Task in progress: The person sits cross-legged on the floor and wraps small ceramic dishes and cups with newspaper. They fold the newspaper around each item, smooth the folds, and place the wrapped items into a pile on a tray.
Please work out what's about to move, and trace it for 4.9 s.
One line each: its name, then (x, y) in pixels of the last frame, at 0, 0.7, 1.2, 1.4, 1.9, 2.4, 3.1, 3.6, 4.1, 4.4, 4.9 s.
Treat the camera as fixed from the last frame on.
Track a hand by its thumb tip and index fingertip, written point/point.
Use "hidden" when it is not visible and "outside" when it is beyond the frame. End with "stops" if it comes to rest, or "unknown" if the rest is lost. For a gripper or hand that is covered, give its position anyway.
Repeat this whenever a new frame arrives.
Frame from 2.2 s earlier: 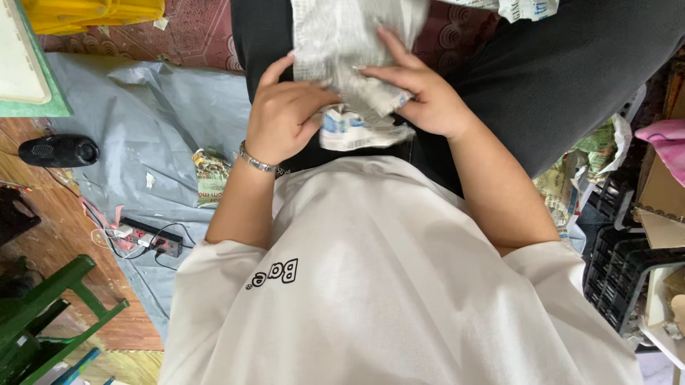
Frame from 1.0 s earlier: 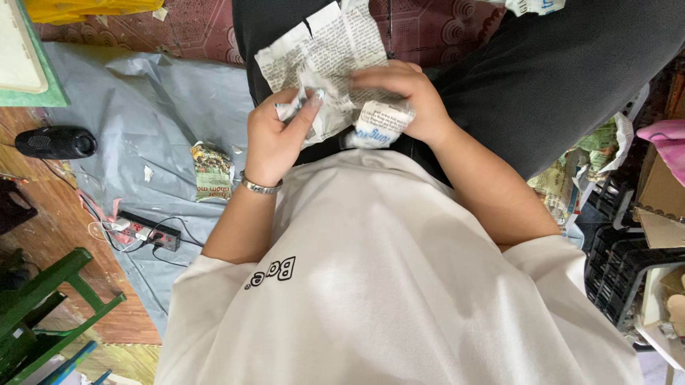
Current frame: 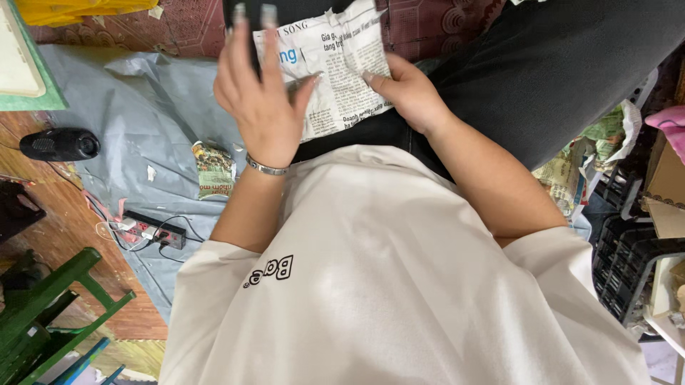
small newspaper sheet with blue lettering: (324, 71) (328, 71) (330, 73) (332, 74) (334, 77) (332, 71) (329, 111) (322, 103) (311, 106) (318, 108) (321, 112)
left hand: (315, 80)/(272, 29) (359, 121)/(358, 67) (353, 128)/(356, 81) (352, 131)/(354, 86) (322, 125)/(315, 65) (365, 152)/(367, 87) (326, 163)/(349, 146) (298, 145)/(290, 143) (274, 135)/(281, 145) (294, 146)/(298, 143) (292, 144)/(283, 136)
right hand: (367, 76)/(359, 67) (376, 92)/(382, 60) (381, 92)/(396, 61) (374, 84)/(378, 66) (380, 82)/(379, 69) (385, 86)/(380, 73) (367, 107)/(340, 112) (354, 123)/(349, 106) (335, 94)/(339, 92) (339, 95)/(344, 93) (352, 102)/(356, 97)

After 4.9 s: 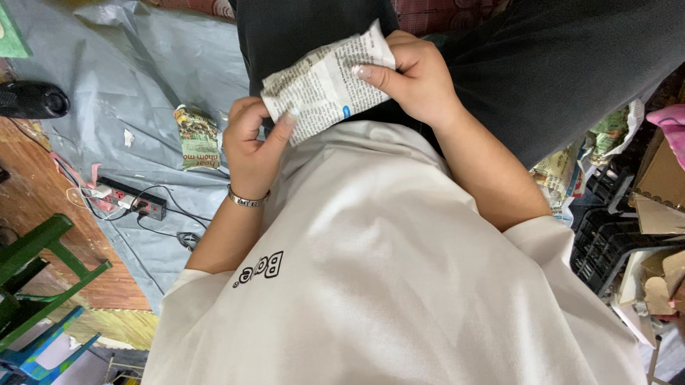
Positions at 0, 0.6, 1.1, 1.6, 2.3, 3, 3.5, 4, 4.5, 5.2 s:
small newspaper sheet with blue lettering: (326, 86) (343, 90) (344, 91) (353, 89) (354, 84) (372, 96) (385, 37) (340, 53) (381, 7) outside
left hand: (293, 119)/(284, 109) (302, 139)/(299, 133) (294, 93)/(290, 100) (352, 108)/(351, 62) (351, 109)/(341, 59) (343, 119)/(330, 74) (364, 85)/(338, 30) (354, 112)/(305, 26) (350, 91)/outside outside
right hand: (361, 77)/(364, 72) (378, 118)/(373, 106) (378, 80)/(381, 92) (373, 79)/(387, 91) (376, 105)/(389, 94) (404, 76)/(412, 85) (373, 58)/(372, 37) (343, 101)/(327, 42) (385, 65)/(379, 31) outside

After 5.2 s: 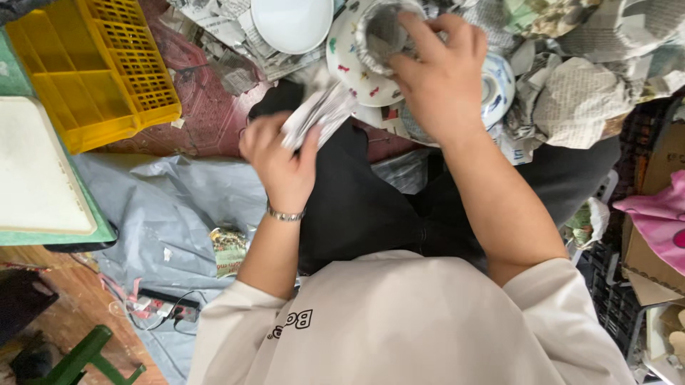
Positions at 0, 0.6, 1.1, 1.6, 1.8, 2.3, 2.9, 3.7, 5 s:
small newspaper sheet with blue lettering: (319, 111) (363, 47) hidden hidden hidden (396, 70) stops
cream ceramic cup: (387, 37) (417, 57) (406, 62) (405, 57) (412, 56) (353, 51) (343, 38) (387, 193) (425, 248)
large newspaper sheet with blue headline: (387, 37) (417, 57) (406, 62) (405, 57) (412, 56) (353, 51) (343, 38) (387, 193) (426, 247)
small blue-and-white porcelain bowl: (490, 88) (490, 88) (490, 88) (490, 88) (490, 88) (476, 81) (426, 48) hidden hidden
left hand: (316, 127)/(303, 122) (371, 76)/(349, 48) (379, 69)/(370, 30) (391, 62)/(384, 7) (408, 125)/(388, 25) (382, 89)/(317, 22) (361, 62)/(289, 2) (397, 214)/(358, 167) (422, 277)/(433, 221)
right hand: (406, 85)/(398, 65) (434, 101)/(445, 84) (417, 99)/(413, 89) (398, 103)/(435, 21) (407, 101)/(427, 27) (442, 129)/(468, 63) (456, 36)/(460, 7) (437, 145)/(444, 122) (451, 237)/(459, 235)

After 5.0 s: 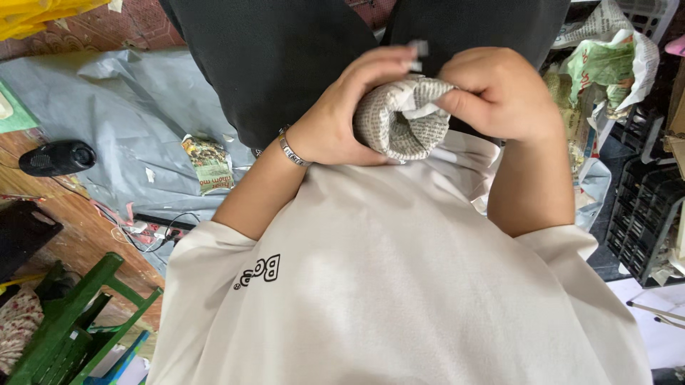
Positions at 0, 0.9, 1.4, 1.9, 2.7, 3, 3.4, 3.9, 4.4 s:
cream ceramic cup: (401, 120) (395, 104) (401, 96) (393, 90) (395, 103) (395, 113) (407, 105) (412, 101) (409, 94)
large newspaper sheet with blue headline: (402, 118) (399, 98) (403, 91) (398, 80) (398, 96) (399, 106) (408, 99) (412, 96) (409, 88)
left hand: (400, 160)/(403, 65) (403, 146)/(403, 62) (398, 145)/(393, 58) (396, 139)/(383, 53) (398, 145)/(402, 66) (397, 156)/(401, 76) (405, 147)/(408, 60) (405, 147)/(411, 59) (404, 141)/(409, 54)
right hand: (438, 101)/(449, 100) (413, 96)/(442, 49) (439, 73)/(462, 41) (421, 113)/(436, 66) (391, 135)/(404, 103) (403, 137)/(411, 114) (420, 119)/(433, 90) (416, 131)/(437, 90) (426, 92)/(433, 89)

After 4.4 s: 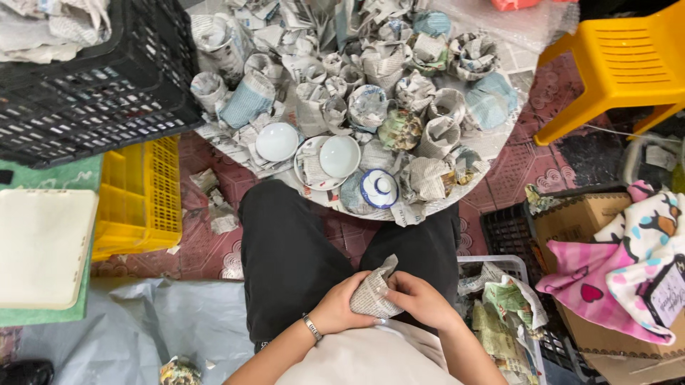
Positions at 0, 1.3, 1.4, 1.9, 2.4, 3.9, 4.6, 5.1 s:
cream ceramic cup: (376, 294) (383, 295) (383, 295) (376, 294) (373, 290) (357, 259) (345, 275) (335, 271)
large newspaper sheet with blue headline: (376, 291) (383, 292) (383, 292) (376, 290) (372, 286) (359, 253) (397, 281) (465, 284)
left hand: (376, 323)/(373, 273) (382, 325)/(380, 274) (381, 324)/(379, 273) (376, 322)/(375, 273) (375, 319)/(372, 270) (366, 281)/(342, 247) (325, 278)/(344, 258) (323, 269)/(341, 245)
right hand: (386, 293)/(390, 294) (392, 309)/(396, 280) (396, 304)/(402, 279) (392, 308)/(389, 280) (375, 310)/(382, 300) (381, 269)/(378, 250) (451, 269)/(439, 259) (552, 268)/(539, 248)

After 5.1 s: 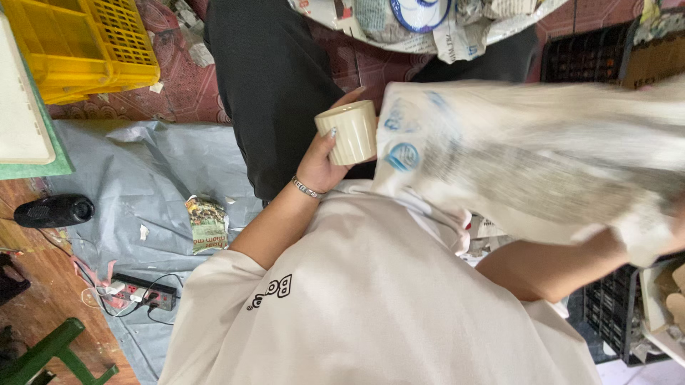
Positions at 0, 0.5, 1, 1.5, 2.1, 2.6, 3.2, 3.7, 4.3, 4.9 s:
cream ceramic cup: (348, 133) outside outside hidden hidden hidden hidden hidden hidden hidden
large newspaper sheet with blue headline: (524, 160) (514, 117) (520, 86) (436, 88) (304, 84) (312, 91) (303, 104) (299, 104) (317, 106) (308, 99)
left hand: (331, 133)/(358, 92) outside outside outside (303, 116)/(310, 77) (351, 126)/(326, 68) (312, 114)/(300, 82) (272, 122)/(215, 61) (339, 151)/(313, 75) (343, 145)/(300, 70)
right hand: outside/(677, 124) (638, 108)/(624, 89) (624, 91)/(622, 67) (549, 62)/(542, 57) (354, 46)/(348, 41) (412, 48)/(381, 25) (313, 125)/(306, 72) (317, 141)/(297, 88) (343, 153)/(323, 104) (356, 124)/(361, 93)

